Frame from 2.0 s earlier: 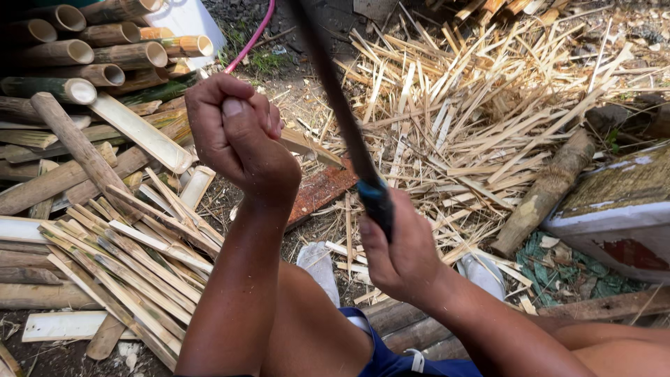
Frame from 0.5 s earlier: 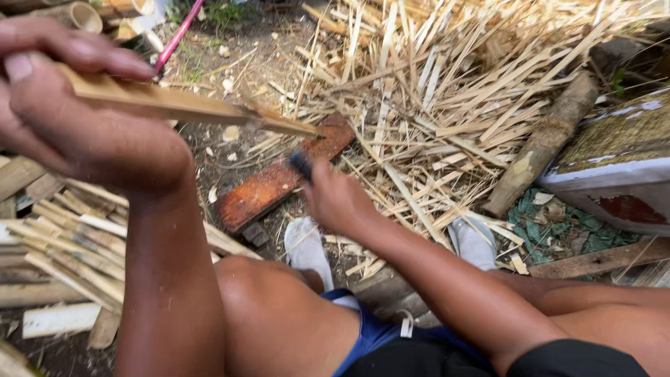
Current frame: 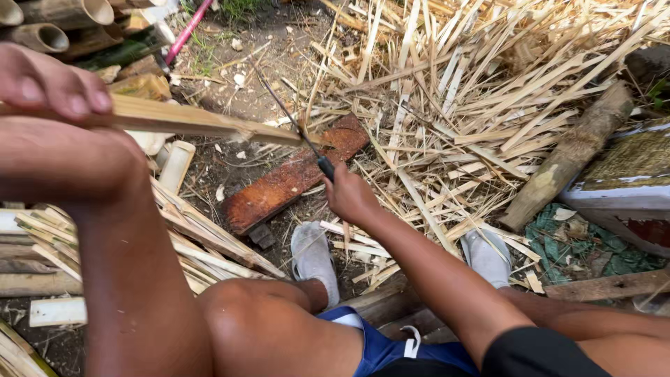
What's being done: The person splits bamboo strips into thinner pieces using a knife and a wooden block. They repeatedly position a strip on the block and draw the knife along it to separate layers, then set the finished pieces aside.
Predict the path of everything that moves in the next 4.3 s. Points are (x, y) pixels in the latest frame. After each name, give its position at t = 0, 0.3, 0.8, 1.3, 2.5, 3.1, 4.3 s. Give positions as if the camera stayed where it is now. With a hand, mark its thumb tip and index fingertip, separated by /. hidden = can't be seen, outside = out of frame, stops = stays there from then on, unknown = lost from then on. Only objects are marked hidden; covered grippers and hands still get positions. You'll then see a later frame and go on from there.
long knife with dark blue handle: (298, 128) (192, 140) (340, 155) (339, 176) (262, 149) (287, 164) (350, 178)
long bamboo strip: (188, 121) (162, 130) (172, 123) (161, 150) (191, 165) (177, 144) (175, 139)
left hand: outside/(27, 95) outside/(25, 126) outside outside/(8, 79) outside/(36, 127) (4, 115)/(58, 103) outside/(0, 88)
right hand: (317, 178)/(326, 171) (299, 201)/(303, 183) (342, 192)/(353, 189) (355, 217)/(359, 215) (307, 220)/(324, 207) (312, 203)/(322, 190) (365, 219)/(372, 221)

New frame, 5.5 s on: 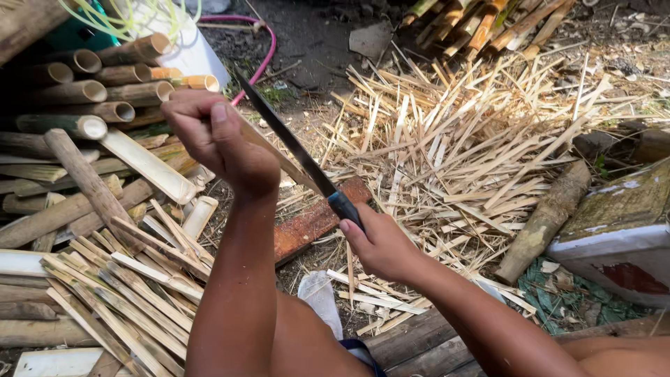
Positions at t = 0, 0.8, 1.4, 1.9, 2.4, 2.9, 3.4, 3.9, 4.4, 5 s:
long knife with dark blue handle: (301, 157) (310, 175) (289, 161) (314, 154) (317, 188) (320, 182) (236, 176) (267, 189) (220, 187) (309, 208)
long bamboo strip: (267, 152) (275, 146) (256, 158) (277, 161) (288, 159) (264, 154) (234, 164) (220, 161) (208, 177) (205, 182)
left hand: (220, 105)/(219, 112) (229, 108)/(221, 109) (157, 111)/(179, 125) (191, 115)/(215, 129) (207, 118)/(223, 122) (155, 117)/(185, 121) (119, 134)/(153, 142) (98, 127)/(135, 135) (102, 164)/(129, 173) (93, 169)/(117, 179)
right hand: (340, 222)/(343, 222) (347, 220)/(357, 221) (337, 236)/(339, 229) (357, 249)/(357, 231) (338, 226)/(350, 221) (339, 218)/(349, 220) (312, 233)/(319, 219) (306, 232)/(310, 220) (298, 239)/(298, 220) (324, 230)/(327, 226)

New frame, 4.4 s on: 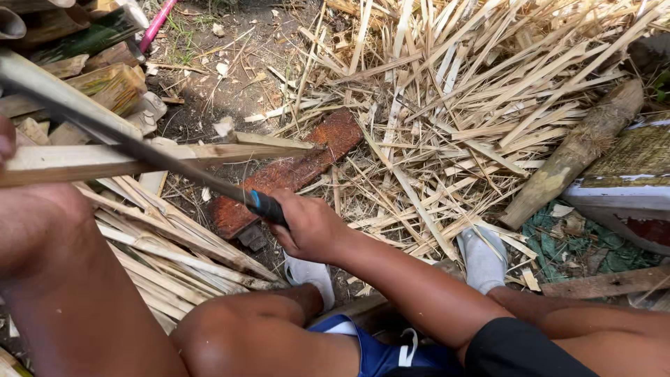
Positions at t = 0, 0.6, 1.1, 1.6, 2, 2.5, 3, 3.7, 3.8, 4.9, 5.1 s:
long knife with dark blue handle: (173, 165) (299, 167) (344, 181) (242, 193) (299, 178) (338, 189) (265, 187) (267, 144) (249, 163) (308, 177) (333, 173)
long bamboo strip: (147, 159) (147, 163) (149, 154) (146, 176) (119, 185) (114, 178) (123, 174) (110, 169) (133, 180) (98, 181) (96, 184)
left hand: outside/(17, 172) outside/(4, 180) outside outside outside outside outside outside/(19, 181) outside/(28, 178) outside outside
right hand: (283, 221)/(281, 199) (318, 194)/(322, 188) (357, 223)/(364, 224) (267, 242)/(283, 231) (309, 214)/(319, 208) (340, 222)/(351, 215) (293, 236)/(304, 222) (307, 232)/(317, 230) (288, 248)/(301, 240) (329, 212)/(336, 206) (343, 206)/(353, 203)

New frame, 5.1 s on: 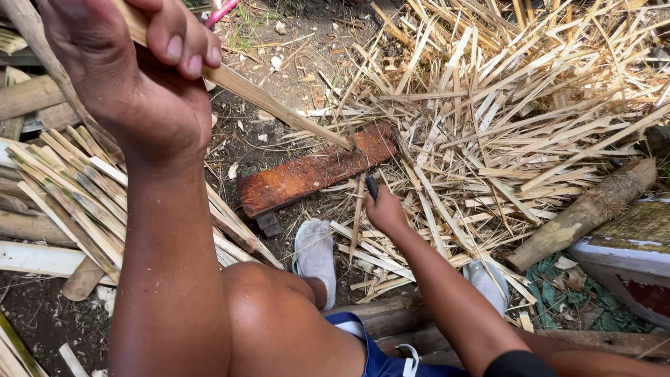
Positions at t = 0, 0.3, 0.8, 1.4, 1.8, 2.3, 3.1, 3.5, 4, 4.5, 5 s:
long knife with dark blue handle: (363, 164) (364, 168) (359, 161) (361, 160) (294, 121) (361, 153) (374, 188) (353, 146) (436, 152) (390, 163) (327, 163)
long bamboo strip: (246, 91) (238, 83) (234, 85) (225, 99) (231, 88) (224, 94) (231, 99) (301, 131) (377, 212) (300, 64) (286, 105)
left hand: (73, 1)/(138, 24) (48, 1)/(112, 18) (57, 2)/(101, 15) (48, 7)/(98, 33) outside/(87, 28) outside/(68, 36) (32, 20)/(105, 26) (184, 57)/(185, 45) (366, 137)/(375, 145) (338, 84)/(339, 92) (208, 46)/(240, 68)
right hand: (367, 197)/(375, 196) (367, 199)/(375, 200) (360, 194)/(367, 194) (359, 189)/(366, 190) (328, 190)/(333, 178) (358, 182)/(366, 182) (382, 234)/(392, 233) (376, 218)/(385, 208) (430, 210)/(432, 212) (404, 221)/(411, 206) (350, 219)/(358, 202)

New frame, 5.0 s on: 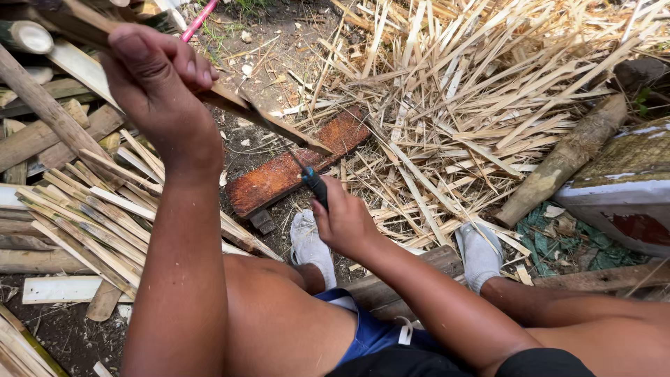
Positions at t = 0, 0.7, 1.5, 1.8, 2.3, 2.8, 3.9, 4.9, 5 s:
long knife with dark blue handle: (288, 150) (289, 129) (336, 162) (314, 155) (288, 131) (330, 167) (229, 135) (330, 159) (309, 144)
long bamboo strip: (218, 96) (182, 105) (166, 120) (179, 110) (169, 103) (145, 121) (154, 119) (145, 117) (155, 106)
left hand: (127, 52)/(171, 70) (75, 86)/(124, 94) (55, 64)/(92, 66) (53, 73)/(141, 78) (42, 83)/(131, 86) (15, 71)/(2, 34) (23, 111)/(58, 103) outside/(52, 90) outside/(74, 91)
right hand: (317, 199)/(324, 182) (317, 194)/(324, 190) (348, 204)/(357, 202) (331, 196)/(338, 190) (325, 197)/(332, 187) (351, 211)/(357, 214) (299, 188)/(307, 174) (350, 207)/(358, 201) (334, 195)/(341, 197)

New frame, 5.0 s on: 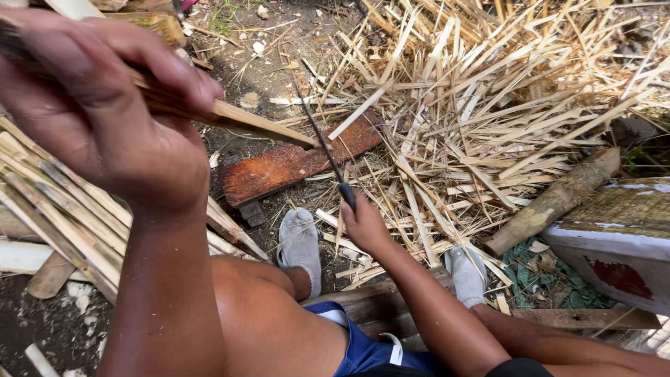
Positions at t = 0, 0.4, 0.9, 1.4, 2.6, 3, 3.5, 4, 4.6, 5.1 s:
long knife with dark blue handle: (325, 149) (314, 140) (327, 150) (342, 163) (344, 175) (291, 140) (345, 174) (314, 149) (325, 172) (349, 188)
long bamboo strip: (215, 112) (216, 114) (196, 109) (195, 121) (217, 121) (215, 111) (196, 128) (215, 148) (215, 140) (200, 147)
left hand: (26, 78)/(116, 79) outside/(124, 64) outside/(68, 59) (8, 52)/(68, 58) (93, 20)/(126, 52) (85, 18)/(132, 85) (16, 50)/(104, 108) (71, 60)/(140, 114) (74, 74)/(100, 90) (34, 57)/(101, 109)
right hand: (344, 207)/(349, 209) (333, 194)/(344, 192) (345, 200)/(353, 195) (355, 208)/(366, 206) (344, 206)/(353, 205) (329, 211)/(333, 200) (354, 220)/(362, 222) (323, 203)/(338, 202) (336, 210)/(343, 200) (357, 219)/(366, 214)

